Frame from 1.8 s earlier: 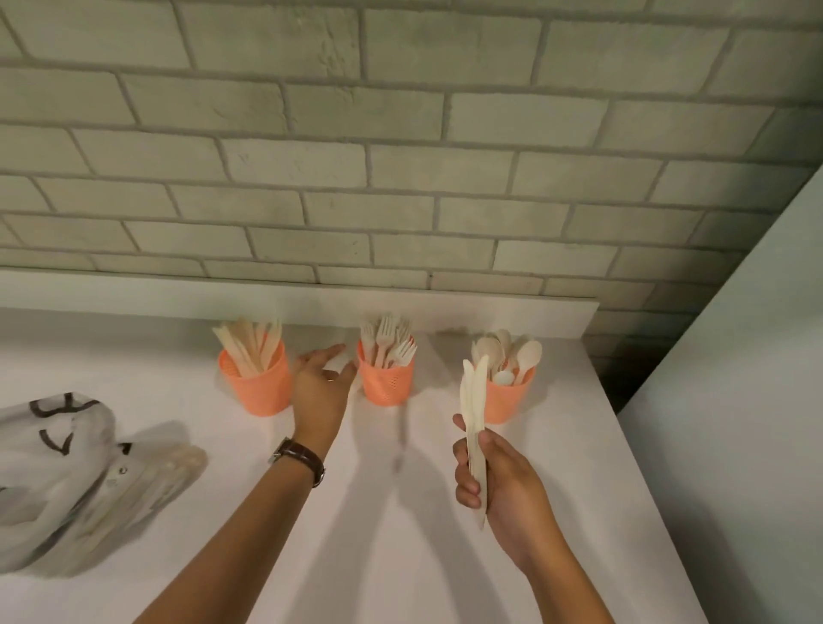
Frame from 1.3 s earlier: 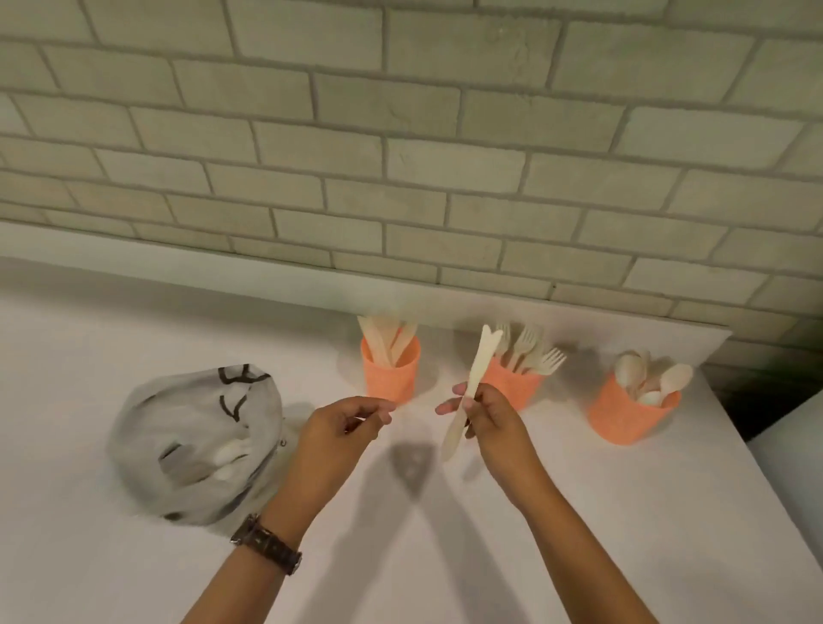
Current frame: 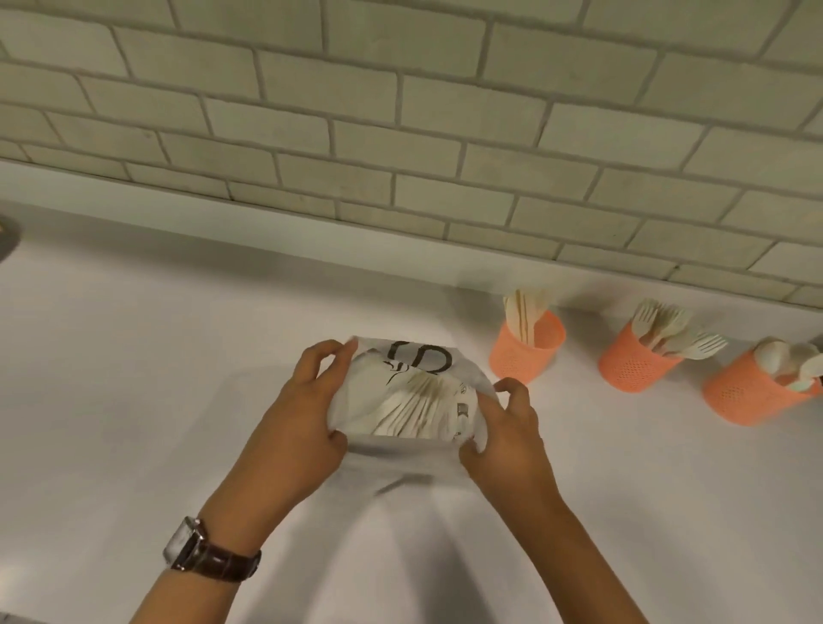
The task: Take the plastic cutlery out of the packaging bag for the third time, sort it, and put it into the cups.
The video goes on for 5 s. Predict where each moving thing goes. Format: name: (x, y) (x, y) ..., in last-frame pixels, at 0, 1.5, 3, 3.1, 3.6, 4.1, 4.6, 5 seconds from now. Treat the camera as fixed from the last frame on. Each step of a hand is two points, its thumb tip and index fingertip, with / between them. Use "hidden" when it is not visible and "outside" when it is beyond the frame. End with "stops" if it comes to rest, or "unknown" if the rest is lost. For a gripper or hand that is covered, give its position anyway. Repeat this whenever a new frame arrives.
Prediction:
translucent plastic bag with black print: (405, 412) (397, 458) (383, 467) (380, 472) (392, 427) stops
bunch of white plastic cutlery: hidden hidden hidden (431, 400) (488, 411) (677, 468) outside outside
left hand: (335, 430)/(354, 334) (405, 366)/(424, 353) (444, 388)/(442, 386) (461, 391)/(450, 388) (396, 296)/(414, 324) (554, 450)/(586, 457) outside outside
right hand: (469, 439)/(468, 380) (388, 402)/(371, 386) (396, 434)/(383, 408) (393, 439)/(387, 415) (534, 430)/(536, 425) (630, 490)/(621, 500) outside/(792, 527) outside

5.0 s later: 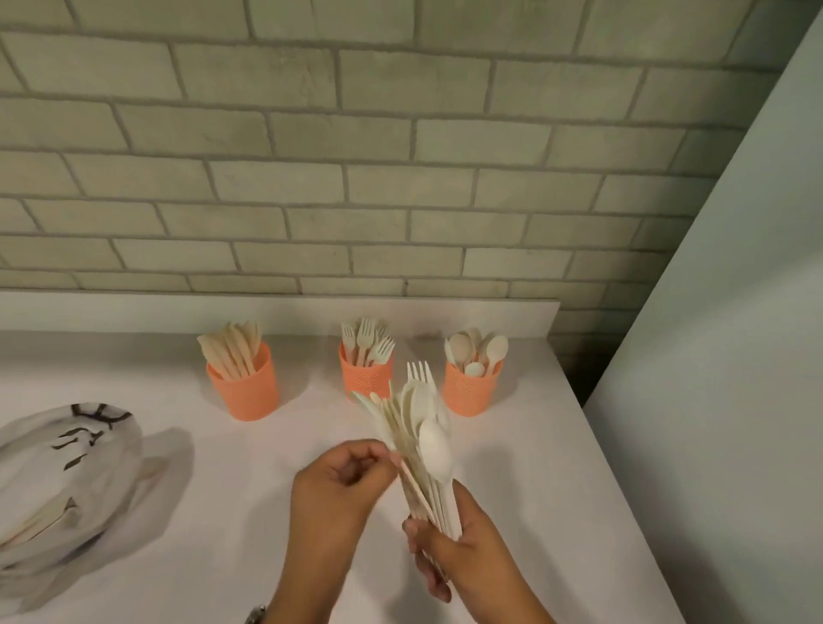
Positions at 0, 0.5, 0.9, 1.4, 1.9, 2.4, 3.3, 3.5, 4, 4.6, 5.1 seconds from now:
bunch of white plastic cutlery: (427, 457) (552, 433) (564, 430) (503, 417) (416, 415) (408, 417) (441, 408) (435, 401) (437, 415) (461, 424) (479, 432)
white plastic spoon: (399, 457) (457, 317) (465, 344) hidden hidden hidden hidden hidden hidden hidden hidden
few cream plastic knives: hidden hidden hidden hidden (369, 409) (210, 345) hidden hidden hidden hidden hidden
left hand: (396, 461)/(397, 462) (465, 328)/(461, 325) (495, 362)/(474, 341) (473, 424)/(466, 409) (389, 425)/(401, 436) (235, 355)/(237, 357) (432, 462)/(419, 431) (455, 459)/(438, 436) (422, 439)/(440, 444) (462, 448)/(464, 440) (467, 439)/(471, 436)
right hand: (403, 525)/(407, 497) (513, 474)/(513, 454) (528, 463)/(532, 446) (468, 449)/(461, 457) (373, 449)/(361, 465) (371, 448)/(366, 463) (408, 451)/(404, 457) (428, 443)/(395, 453) (415, 470)/(412, 427) (450, 452)/(440, 445) (467, 453)/(461, 431)

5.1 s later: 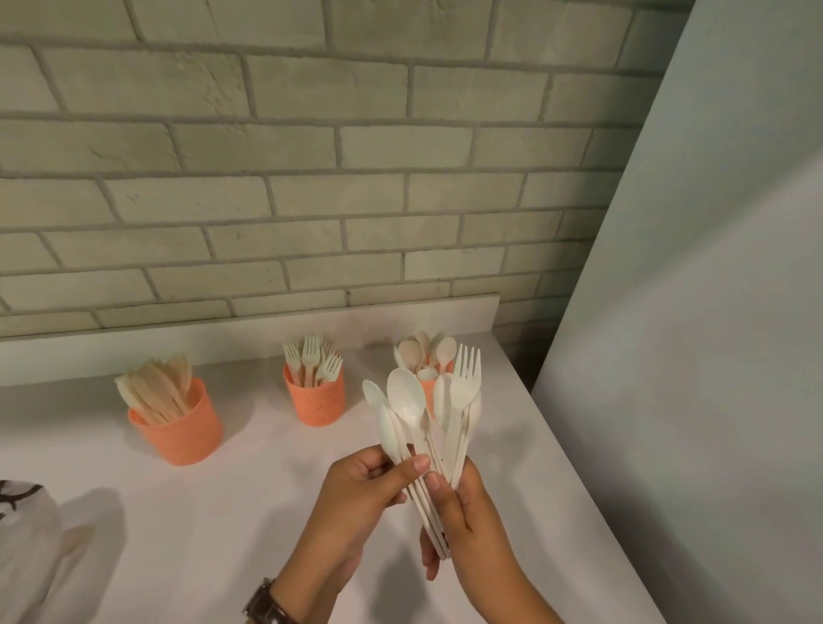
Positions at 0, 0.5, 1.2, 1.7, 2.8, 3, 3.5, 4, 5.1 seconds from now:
bunch of white plastic cutlery: (437, 444) (571, 438) (537, 406) (451, 418) (394, 428) (376, 430) (395, 437) (394, 436) (534, 434)
few white plastic spoons: (404, 437) (410, 318) (444, 353) hidden hidden hidden hidden hidden hidden
white plastic fork: hidden hidden hidden (421, 420) (288, 358) hidden hidden hidden hidden
white plastic fork: hidden hidden hidden hidden (373, 407) (343, 413) (256, 349) hidden hidden
left hand: (425, 453)/(429, 449) (426, 326)/(424, 330) (433, 358)/(402, 318) (430, 441)/(435, 438) (297, 376)/(285, 361) (341, 428)/(342, 426) (263, 346)/(265, 352) (288, 384)/(285, 374) (456, 404)/(395, 374)
right hand: (427, 467)/(419, 446) (540, 465)/(531, 453) (516, 433)/(509, 425) (436, 464)/(429, 472) (374, 465)/(373, 471) (353, 469)/(357, 474) (389, 472)/(367, 478) (412, 454)/(401, 462) (498, 445)/(501, 448)

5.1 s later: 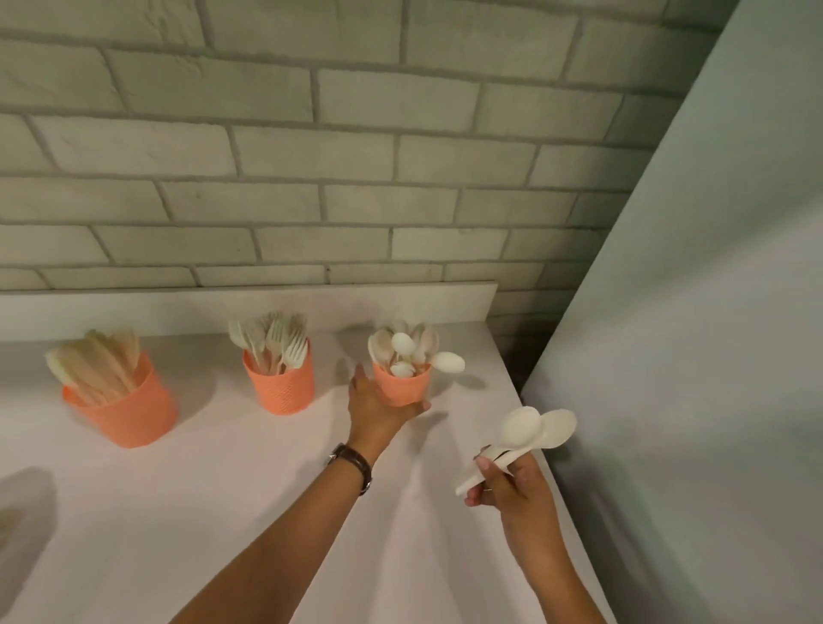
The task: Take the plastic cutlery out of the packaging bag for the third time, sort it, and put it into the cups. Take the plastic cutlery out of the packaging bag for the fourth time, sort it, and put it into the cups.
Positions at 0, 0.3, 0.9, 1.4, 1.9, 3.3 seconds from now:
orange cup of spoons: (403, 383) (410, 369) (409, 391) (410, 390) (411, 389) (445, 370)
bunch of white plastic cutlery: (517, 448) (539, 448) (509, 417) (461, 334) (444, 349) hidden
left hand: (435, 402)/(375, 360) (437, 373)/(410, 350) (432, 399)/(418, 361) (435, 402)/(412, 356) (438, 391)/(410, 352) outside
right hand: (475, 456)/(478, 460) (504, 463)/(506, 456) (473, 432)/(476, 426) (437, 350)/(441, 350) (426, 362)/(451, 330) (166, 614)/(154, 601)

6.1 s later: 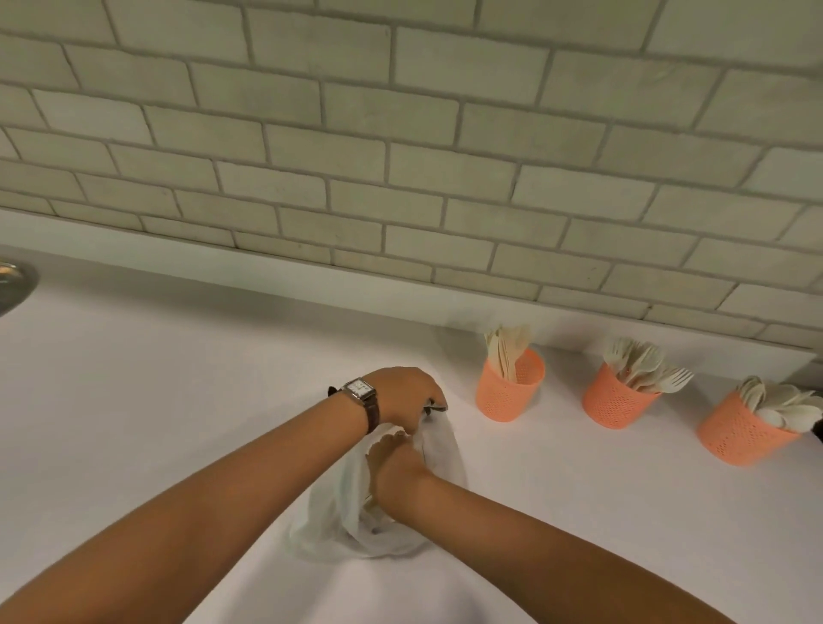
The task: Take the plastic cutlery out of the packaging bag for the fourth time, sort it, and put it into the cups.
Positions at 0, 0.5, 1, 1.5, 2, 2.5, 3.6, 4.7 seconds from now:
translucent plastic bag with black print: (366, 502) (365, 497) (358, 490) (396, 486) stops
bunch of white plastic cutlery: hidden hidden (417, 461) (588, 477) outside outside outside outside
white plastic spoon: hidden hidden hidden hidden (813, 512) outside (797, 377) hidden
left hand: (412, 421)/(447, 399) (430, 391)/(439, 391) (390, 420)/(418, 375) (405, 410)/(408, 355) (780, 540)/(811, 542) outside (806, 388)/(803, 392) (801, 510)/(815, 504)

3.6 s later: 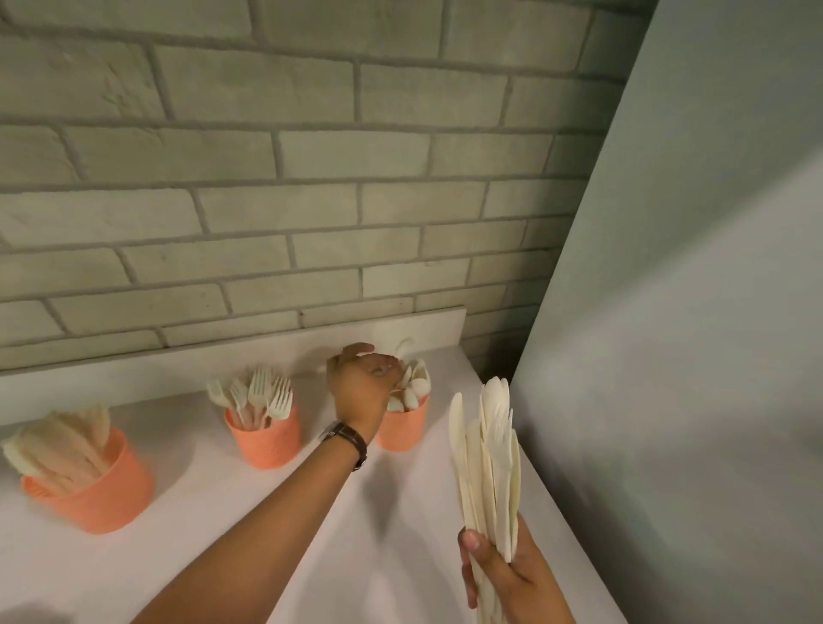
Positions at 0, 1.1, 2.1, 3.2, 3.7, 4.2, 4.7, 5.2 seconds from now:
bunch of white plastic cutlery: (489, 489) (430, 466) (286, 497) outside outside (258, 563) (254, 556) (187, 551)
white plastic spoon: hidden hidden hidden (255, 558) (311, 534) (372, 514) (364, 521) (444, 394)
left hand: (402, 364)/(399, 370) (332, 537)/(365, 512) (251, 584)/(265, 495) outside outside/(293, 608) (308, 536)/(302, 547) (282, 538)/(279, 533) (223, 542)/(215, 538)
right hand: (462, 530)/(466, 502) (388, 509)/(398, 470) (257, 601)/(252, 548) outside (271, 577)/(258, 580) (338, 538)/(316, 528) (339, 531)/(323, 528) (434, 400)/(431, 398)

